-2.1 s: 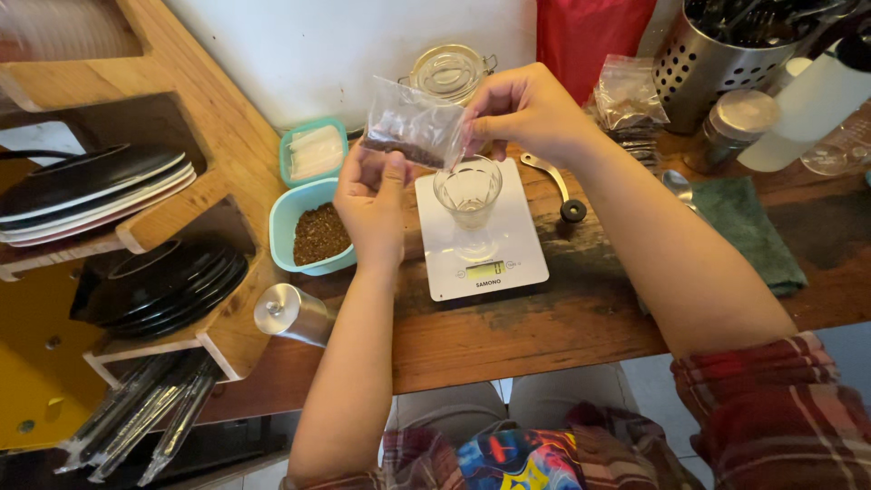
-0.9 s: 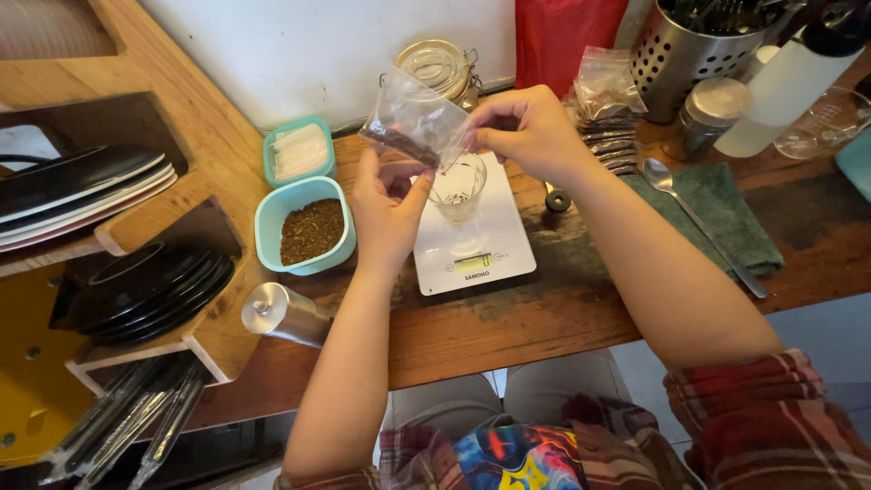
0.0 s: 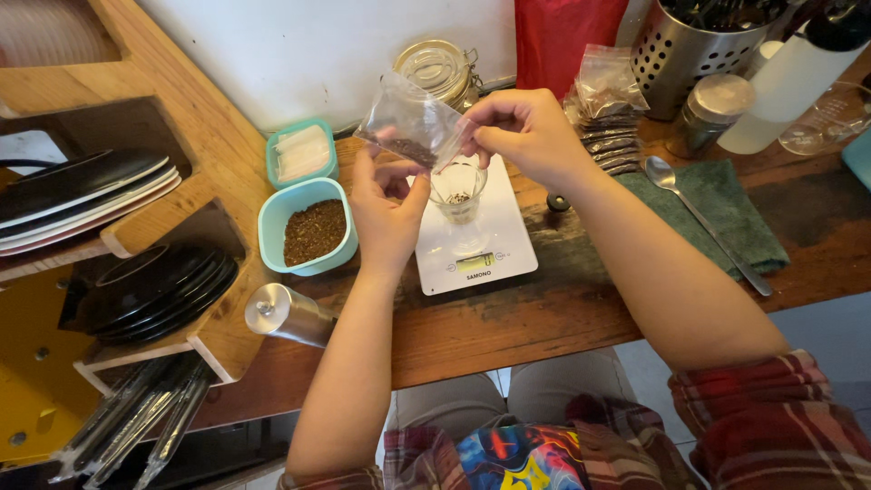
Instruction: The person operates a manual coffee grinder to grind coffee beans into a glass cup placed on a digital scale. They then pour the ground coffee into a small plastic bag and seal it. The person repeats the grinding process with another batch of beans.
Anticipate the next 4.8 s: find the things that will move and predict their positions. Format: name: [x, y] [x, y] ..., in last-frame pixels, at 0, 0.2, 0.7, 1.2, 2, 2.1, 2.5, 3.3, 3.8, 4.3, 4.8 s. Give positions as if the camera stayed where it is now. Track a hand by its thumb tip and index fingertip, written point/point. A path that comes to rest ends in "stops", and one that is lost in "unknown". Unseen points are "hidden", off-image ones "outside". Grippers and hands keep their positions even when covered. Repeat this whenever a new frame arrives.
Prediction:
left hand: [425, 175]/[393, 134] [424, 176]/[393, 133] [426, 176]/[397, 137] [422, 171]/[394, 143] [431, 174]/[400, 154] [431, 175]/[403, 151] [429, 174]/[402, 153] [434, 177]/[408, 151] [433, 176]/[407, 156] [433, 176]/[405, 155] [429, 172]/[400, 151]
right hand: [481, 139]/[461, 134] [478, 133]/[458, 128] [463, 127]/[462, 129] [463, 130]/[462, 132] [464, 129]/[463, 132] [464, 129]/[463, 134] [468, 126]/[466, 131] [461, 135]/[462, 140] [463, 131]/[463, 138] [460, 136]/[460, 142] [470, 130]/[469, 136]

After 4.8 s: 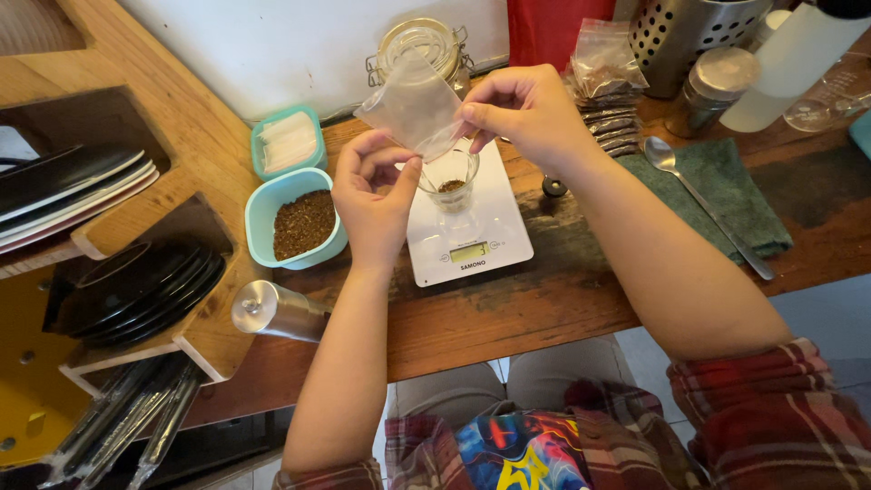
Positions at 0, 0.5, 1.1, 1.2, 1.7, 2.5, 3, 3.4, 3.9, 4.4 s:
small clear zip bag: [412, 109] [411, 110] [407, 132] [414, 132] [444, 195] [451, 203] [583, 269] [561, 262] [571, 263] [571, 263]
left hand: [417, 159]/[386, 137] [420, 161]/[390, 138] [414, 157]/[384, 139] [414, 159]/[391, 144] [377, 172]/[369, 129] [427, 168]/[413, 152] [478, 214]/[476, 202] [475, 215]/[481, 210] [465, 239]/[463, 231] [319, 311]/[193, 326]
right hand: [459, 113]/[458, 120] [457, 115]/[456, 119] [447, 130]/[449, 135] [452, 131]/[451, 133] [448, 131]/[451, 136] [454, 145]/[448, 121] [595, 229]/[587, 195] [552, 296]/[554, 244] [535, 320]/[550, 247] [546, 321]/[554, 257]

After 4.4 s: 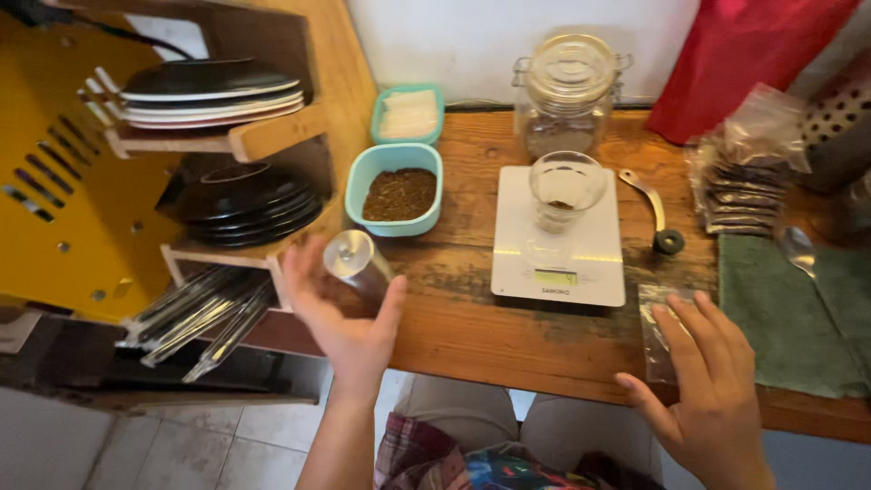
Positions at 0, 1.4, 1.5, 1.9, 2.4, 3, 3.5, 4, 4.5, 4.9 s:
clear glass cup: [563, 193] [563, 193] [563, 193] [563, 193] [563, 193] [575, 169] [607, 60] [598, 77] stops
steel coffee grinder body: [365, 276] [579, 293] [567, 277] [489, 212] [487, 207] [492, 183] [535, 153] [551, 176] stops
round steel grinder lid: [347, 255] hidden hidden [694, 294] [686, 314] [684, 324] stops
left hand: [402, 281]/[290, 252] [587, 334]/[579, 292] [587, 323]/[584, 277] [536, 227]/[516, 207] [538, 225]/[512, 206] [520, 202]/[503, 186] [561, 169]/[534, 142] [572, 191]/[557, 162] stops
right hand: [621, 375]/[656, 312] [791, 195]/[839, 197] unknown

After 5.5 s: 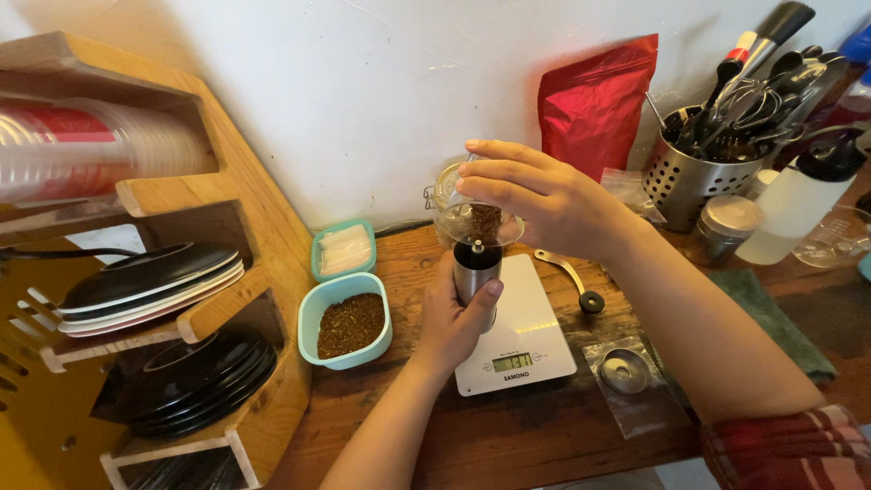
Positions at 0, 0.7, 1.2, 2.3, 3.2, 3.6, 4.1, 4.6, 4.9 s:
clear glass cup: [480, 208] [480, 209] [479, 208] [476, 209] [468, 204] [465, 208] [466, 215] [477, 204] [514, 173]
steel coffee grinder body: [478, 274] [480, 275] [481, 274] [482, 275] [481, 274] [477, 276] [472, 282] [461, 274] [423, 284]
left hand: [496, 286]/[478, 266] [499, 285]/[480, 265] [499, 288]/[481, 269] [501, 289]/[482, 266] [500, 287]/[481, 268] [495, 283]/[477, 283] [493, 281]/[478, 280] [478, 287]/[469, 264] [440, 294]/[431, 272]
right hand: [475, 209]/[458, 191] [489, 193]/[459, 192] [490, 196]/[458, 194] [483, 200]/[455, 196] [479, 213]/[446, 209] [467, 230]/[447, 225] [456, 231]/[443, 243] [471, 221]/[475, 164] [499, 217]/[500, 136]

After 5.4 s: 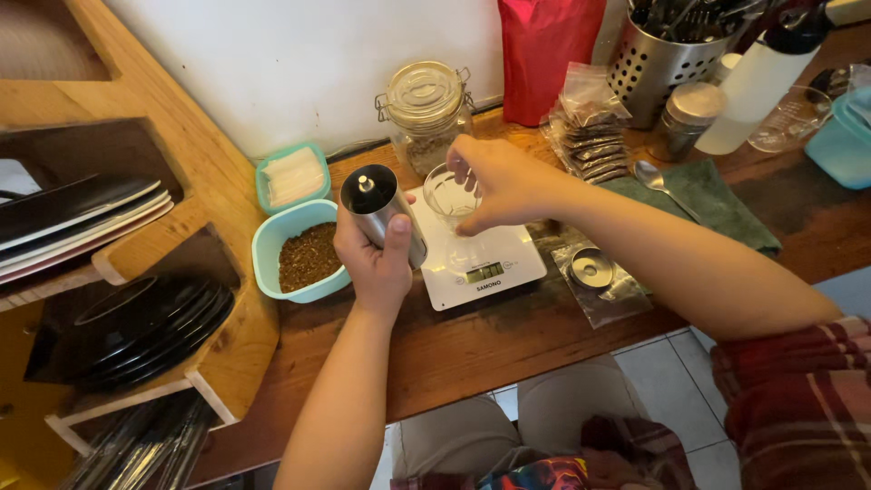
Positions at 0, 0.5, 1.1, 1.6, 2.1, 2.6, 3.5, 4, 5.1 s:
steel coffee grinder body: [382, 214] [395, 221] [401, 225] [462, 242] [464, 251] [428, 240] [414, 225] [414, 233] [424, 226]
round steel grinder lid: [591, 268] [591, 268] [604, 267] [529, 219] [488, 228] [420, 206] [409, 192] [404, 197] [423, 197]
metal crank handle with black knob: [544, 175] [544, 175] [544, 175] [544, 175] [544, 175] [544, 175] [575, 65] [429, 138] [454, 155]
left hand: [403, 214]/[387, 195] [414, 229]/[398, 200] [411, 238]/[401, 204] [496, 263]/[459, 221] [504, 268]/[465, 224] [448, 247]/[434, 209] [448, 231]/[425, 205] [441, 238]/[424, 215] [469, 227]/[434, 203]
right hand: [461, 235]/[457, 173] [508, 243]/[515, 165] [584, 292]/[599, 247] [518, 254]/[500, 194] [482, 274]/[457, 203] [494, 205]/[472, 131] [574, 78]/[560, 106] [447, 124]/[447, 120] [484, 150]/[514, 129]

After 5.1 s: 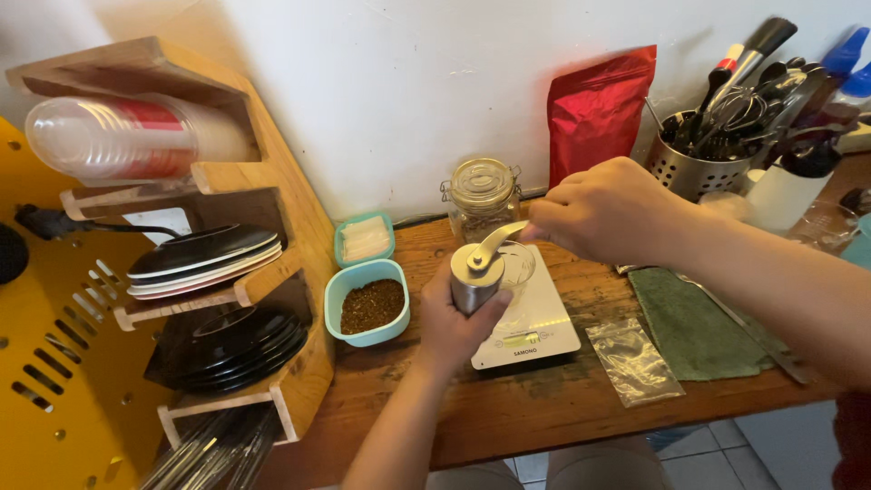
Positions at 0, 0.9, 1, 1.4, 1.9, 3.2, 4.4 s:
steel coffee grinder body: [474, 287] [534, 304] [493, 291] [448, 261] [536, 309] [528, 277] [452, 242]
round steel grinder lid: [476, 264] [557, 300] [504, 280] [458, 241] hidden [556, 273] [455, 221]
metal crank handle with black knob: [504, 235] [519, 285] [488, 229] [493, 254] hidden [549, 293] [494, 216]
left hand: [510, 292]/[482, 270] [544, 305]/[507, 258] [518, 293]/[495, 259] [476, 261]/[449, 233] [509, 278]/[493, 263] [516, 265]/[513, 246] [488, 252]/[473, 233]
right hand: [526, 234]/[551, 220] [454, 231]/[488, 243] [461, 155]/[499, 171] [503, 350]/[549, 333] [425, 264]/[447, 262] [463, 412]/[520, 396] [516, 257]/[563, 262]

